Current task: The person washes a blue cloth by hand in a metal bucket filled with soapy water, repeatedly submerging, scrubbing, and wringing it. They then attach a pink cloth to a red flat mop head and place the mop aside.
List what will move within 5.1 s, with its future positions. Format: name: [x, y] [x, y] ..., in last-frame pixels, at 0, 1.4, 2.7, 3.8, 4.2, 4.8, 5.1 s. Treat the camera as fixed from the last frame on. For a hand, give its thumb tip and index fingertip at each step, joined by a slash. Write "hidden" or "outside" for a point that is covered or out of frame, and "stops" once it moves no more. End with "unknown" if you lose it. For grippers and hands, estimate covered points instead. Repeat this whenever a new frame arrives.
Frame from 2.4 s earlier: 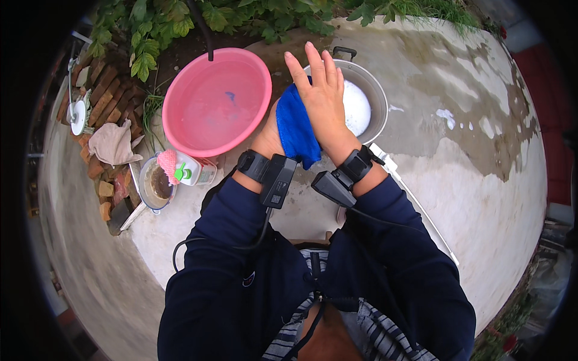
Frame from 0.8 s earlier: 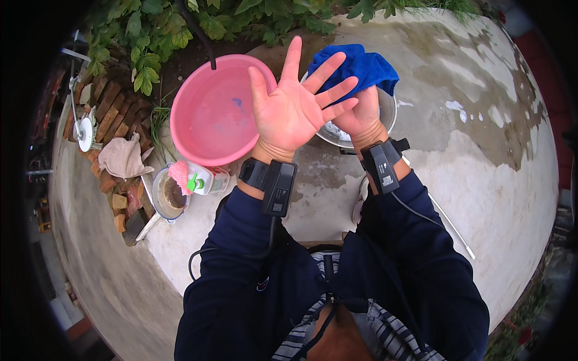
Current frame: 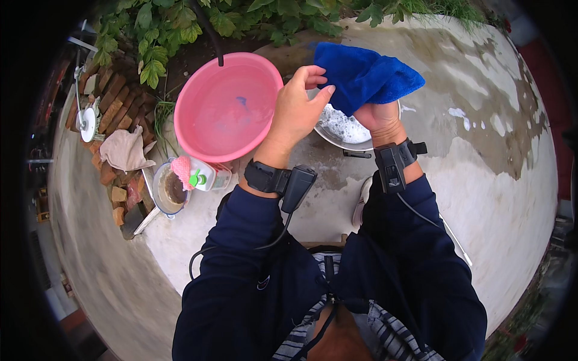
blue cloth: [366, 77] [322, 85] [291, 94] [300, 92] [275, 88] [263, 83] [264, 67]
red and white flat mop: [454, 239] hidden [389, 167] [437, 154] [431, 122] [367, 91] [344, 80]
left hand: [332, 89]/[321, 66] [305, 95]/[299, 74] [262, 72]/[281, 78] [257, 71]/[291, 68] [228, 75]/[267, 63] [223, 70]/[260, 55] [276, 81]/[278, 70]
right hand: [380, 63]/[345, 56] [311, 128]/[304, 112] [419, 203]/[422, 197] [446, 209]/[439, 225] [450, 193]/[439, 217] [423, 160]/[420, 188] [403, 154]/[392, 179]

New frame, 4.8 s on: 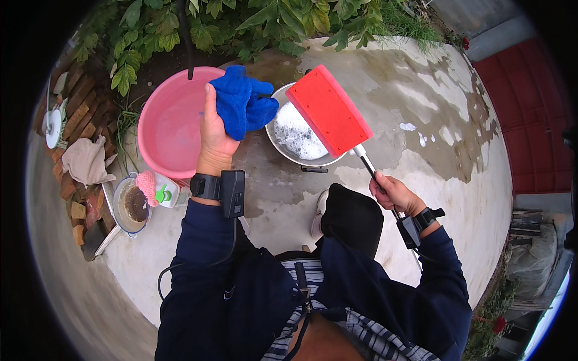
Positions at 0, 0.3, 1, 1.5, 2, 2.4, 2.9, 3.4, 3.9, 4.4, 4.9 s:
blue cloth: [241, 101] [244, 86] [241, 126] [218, 154] [118, 200] [155, 240] [164, 205] [138, 220] [219, 216] [301, 221] [275, 210]
red and white flat mop: [329, 111] [310, 101] [265, 103] [301, 58] [291, 83] [257, 96] [268, 97] [266, 89] [207, 65] [274, 37] [297, 38]
pink knitted cloth: [146, 185] [146, 185] [146, 185] [146, 185] [146, 185] [146, 185] [149, 182] [126, 204] [230, 168] [308, 151] [323, 183]
left hand: [206, 85]/[240, 73] [255, 101]/[256, 90] [231, 89]/[260, 83] [288, 139]/[267, 141] [94, 200]/[100, 164] [135, 215]/[140, 221] [154, 191]/[154, 192] [123, 202]/[126, 202] [178, 159]/[203, 129] [314, 183]/[316, 132] [299, 175]/[302, 154]
right hand: [378, 171]/[376, 195] [361, 166]/[352, 188] [330, 197]/[333, 211] [353, 165]/[348, 178] [345, 177]/[341, 185] [325, 186]/[326, 187] [332, 184]/[329, 191] [329, 182]/[326, 186] [290, 163]/[278, 169] [311, 173]/[311, 150] [344, 160]/[328, 163]

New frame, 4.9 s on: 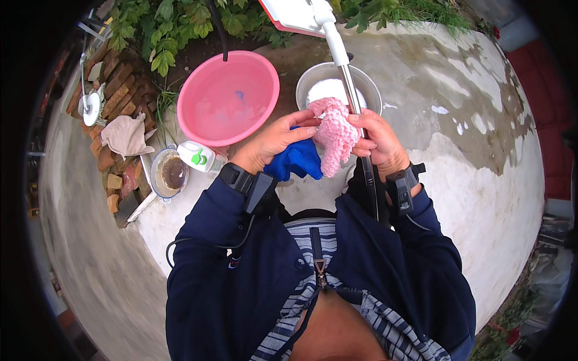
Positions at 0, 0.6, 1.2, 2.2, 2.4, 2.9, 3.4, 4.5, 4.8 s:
blue cloth: [294, 161] [268, 155] [301, 171] [264, 158] [261, 156] [265, 132] [277, 138] [269, 133] [258, 127]
red and white flat mop: [303, 16] [300, 20] [282, 30] [369, 85] [378, 113] [336, 146] [340, 125] [322, 110] [316, 109]
pink knitted cloth: [334, 133] [322, 138] [324, 132] [267, 122] [265, 121] [275, 102] [285, 104] [274, 100] [262, 95]
left hand: [315, 128]/[321, 114] [279, 121]/[287, 120] [314, 125]/[325, 122] [237, 118]/[254, 109] [235, 111]/[255, 103] [247, 97]/[264, 88] [263, 100]/[281, 97] [261, 99]/[274, 94] [243, 94]/[259, 88]
right hand: [352, 113]/[339, 116] [352, 121]/[337, 120] [335, 137]/[322, 126] [390, 183]/[388, 167] [386, 185]/[387, 170] [363, 218]/[372, 208] [358, 205]/[366, 198] [352, 177]/[351, 175] [363, 112]/[358, 113]

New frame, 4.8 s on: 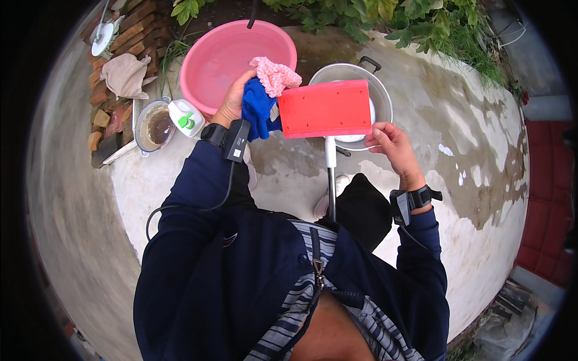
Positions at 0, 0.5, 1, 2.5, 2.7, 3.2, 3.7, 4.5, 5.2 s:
blue cloth: [257, 108] [255, 116] [247, 122] [181, 121] stops
red and white flat mop: [325, 109] [325, 109] [325, 109] [325, 109] [274, 152] [302, 75] [301, 70] [318, 80] [316, 98]
pink knitted cloth: [274, 76] [268, 76] [289, 82] [329, 195] [306, 203] [317, 168] [303, 180] [317, 182] [322, 183]
left hand: [254, 68]/[273, 68] [239, 70]/[263, 62] [261, 81]/[282, 70] [205, 79]/[209, 75] [237, 74]/[244, 71] [302, 109]/[316, 114] [256, 71]/[309, 69] [302, 67]/[332, 71] [297, 81]/[324, 85]
right hand: [373, 130]/[368, 130] [364, 76]/[349, 78] [321, 64]/[309, 63] [301, 176]/[317, 174] [292, 187]/[303, 185] [321, 144]/[318, 141] [312, 155]/[303, 155] [324, 163]/[323, 152] [327, 172]/[323, 161]

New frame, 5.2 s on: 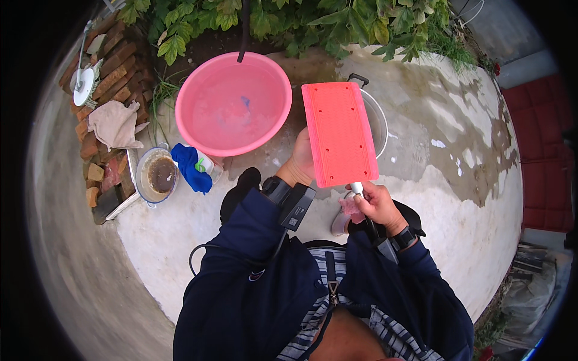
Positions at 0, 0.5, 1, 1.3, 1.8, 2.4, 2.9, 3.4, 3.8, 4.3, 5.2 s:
red and white flat mop: [340, 134] [336, 137] [336, 134] [337, 134] [351, 167] [338, 173] [333, 175] hidden hidden hidden hidden
pink knitted cloth: [351, 208] [350, 209] [397, 199] [402, 188] [331, 134] [323, 128] [327, 130] [327, 131] [326, 132] [329, 133] [337, 140]
left hand: [321, 120]/[347, 122] [317, 127]/[340, 130] [320, 130]/[340, 129] [326, 128]/[348, 126] [328, 133]/[349, 131] [339, 141]/[353, 131] [315, 115]/[347, 112] unknown
right hand: [355, 197]/[349, 188] [354, 200]/[348, 191] [409, 187]/[402, 177] [439, 175]/[432, 138] [372, 110]/[373, 90] [361, 167]/[359, 157] [348, 196]/[347, 183] [314, 198]/[312, 189] [366, 161]/[373, 153] [373, 172]/[380, 166] [325, 78]/[331, 77]

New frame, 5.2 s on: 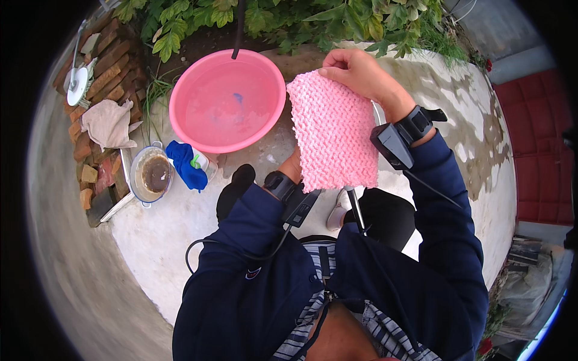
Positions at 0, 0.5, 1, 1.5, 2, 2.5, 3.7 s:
right hand: [322, 72]/[327, 71] [318, 91]/[315, 77] [319, 107]/[314, 84] [360, 82]/[357, 76] [366, 102]/[366, 89] [362, 105]/[361, 91] [369, 131]/[370, 121]

